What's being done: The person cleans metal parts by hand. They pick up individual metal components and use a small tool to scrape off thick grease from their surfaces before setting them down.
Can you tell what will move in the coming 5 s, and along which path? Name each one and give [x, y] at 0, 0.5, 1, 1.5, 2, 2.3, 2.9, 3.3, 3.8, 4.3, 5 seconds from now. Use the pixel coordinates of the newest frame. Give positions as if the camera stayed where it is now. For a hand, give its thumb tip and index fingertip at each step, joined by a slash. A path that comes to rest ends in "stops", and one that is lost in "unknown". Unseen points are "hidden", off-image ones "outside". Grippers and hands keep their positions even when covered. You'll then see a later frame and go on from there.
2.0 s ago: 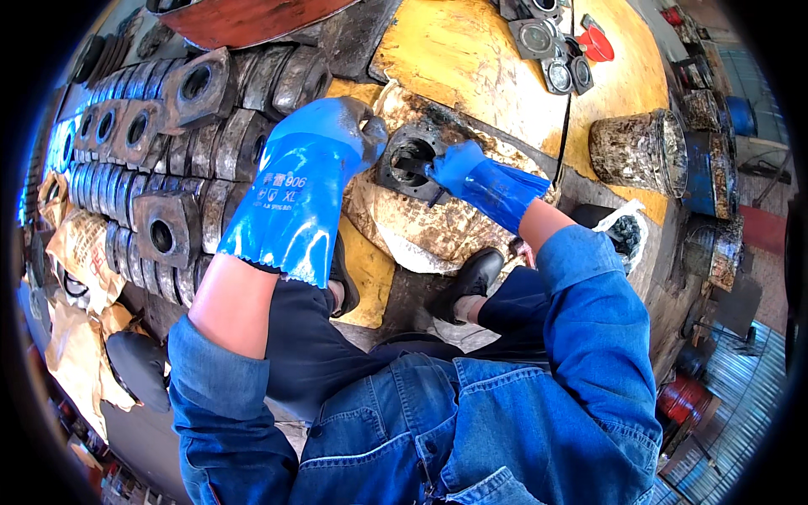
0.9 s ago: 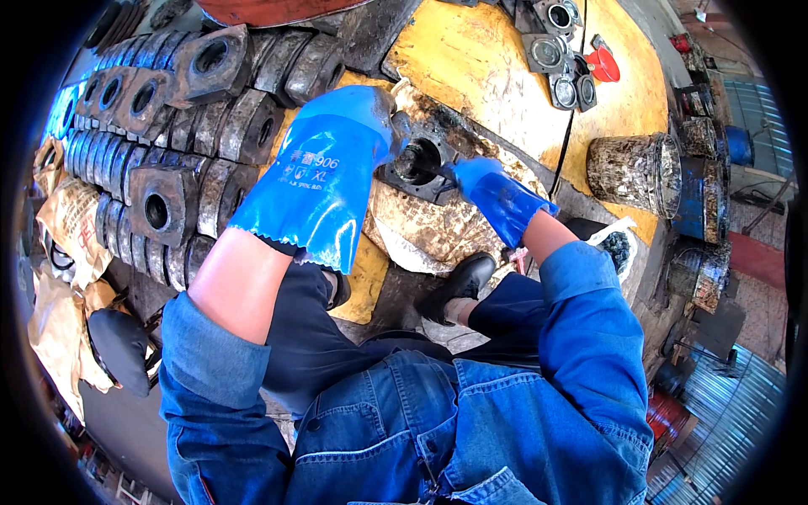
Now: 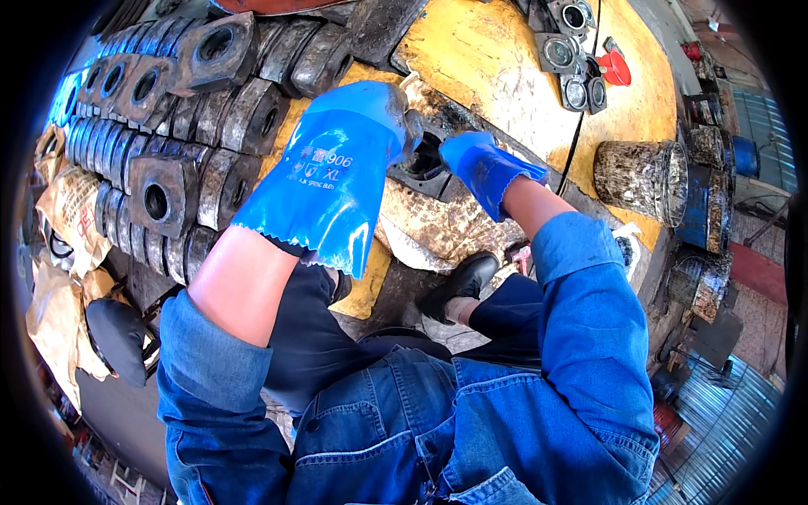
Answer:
flat metal scraper: [437, 151] [434, 159] [421, 176] [425, 185] [482, 188] [603, 260] [585, 243] [454, 177] [438, 152] [449, 152] [465, 151]
left hand: [396, 145]/[390, 110] [408, 129]/[393, 107] [412, 129]/[399, 108] [406, 131]/[399, 111] [385, 115]/[376, 98] [380, 108]/[370, 95] [373, 108]/[366, 97] [396, 108]/[372, 93] [406, 122]/[388, 104] [394, 134]/[384, 108] [402, 118]/[386, 101]
right hand: [454, 159]/[455, 158] [447, 165]/[446, 164] [432, 173]/[432, 176] [443, 207]/[437, 215] [497, 212]/[482, 210] [598, 265]/[595, 256] [568, 261]/[568, 261] [468, 200]/[471, 205] [446, 146]/[443, 149] [420, 154]/[420, 153] [493, 155]/[481, 147]

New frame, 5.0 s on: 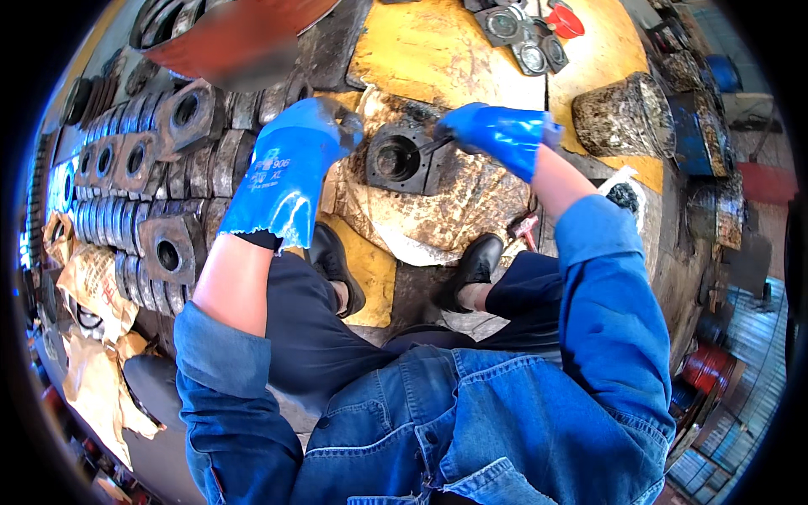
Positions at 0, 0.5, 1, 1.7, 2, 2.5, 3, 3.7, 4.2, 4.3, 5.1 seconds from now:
flat metal scraper: [434, 144] [613, 223] [588, 241] [418, 161] [415, 152] [411, 149] [407, 145] [389, 174] [410, 183] [405, 182] [417, 153]
left hand: [350, 129]/[335, 119] [339, 131]/[335, 126] [334, 132]/[327, 121] [360, 127]/[344, 120] [361, 139]/[350, 121] unknown
right hand: [460, 139]/[448, 136] [625, 243]/[621, 242] [586, 254]/[585, 252] [431, 168]/[427, 168] [411, 145]/[409, 145] [397, 157]/[397, 159] [423, 148]/[419, 147] [398, 174]/[403, 175] [414, 185]/[421, 184] [408, 177]/[410, 186] [425, 160]/[426, 168]

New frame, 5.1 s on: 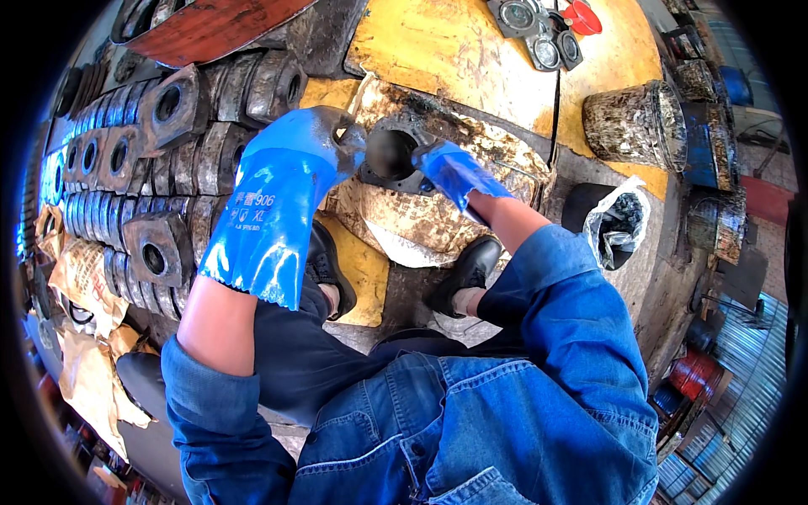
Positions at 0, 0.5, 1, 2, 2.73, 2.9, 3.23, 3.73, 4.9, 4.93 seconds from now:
flat metal scraper: [418, 149] [393, 177] [415, 161] [404, 127] [398, 138] [428, 140] [431, 172] [445, 153] [436, 130] [440, 130]
right hand: [426, 157]/[426, 166] [386, 180]/[380, 184] [422, 164]/[421, 163] [415, 131]/[415, 130] [418, 143]/[412, 146] [435, 126]/[428, 126] [459, 177]/[455, 182] [471, 158]/[461, 162] [476, 131]/[465, 135] [482, 133]/[471, 137]

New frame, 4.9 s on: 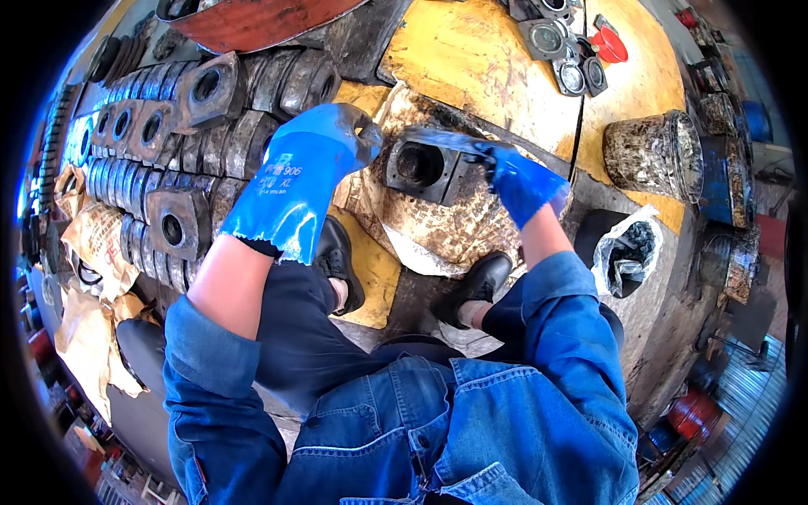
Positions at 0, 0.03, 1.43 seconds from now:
flat metal scraper: [457, 141] [461, 142] [427, 201]
right hand: [495, 145]/[485, 149] [500, 148]/[490, 151] [448, 217]/[439, 221]

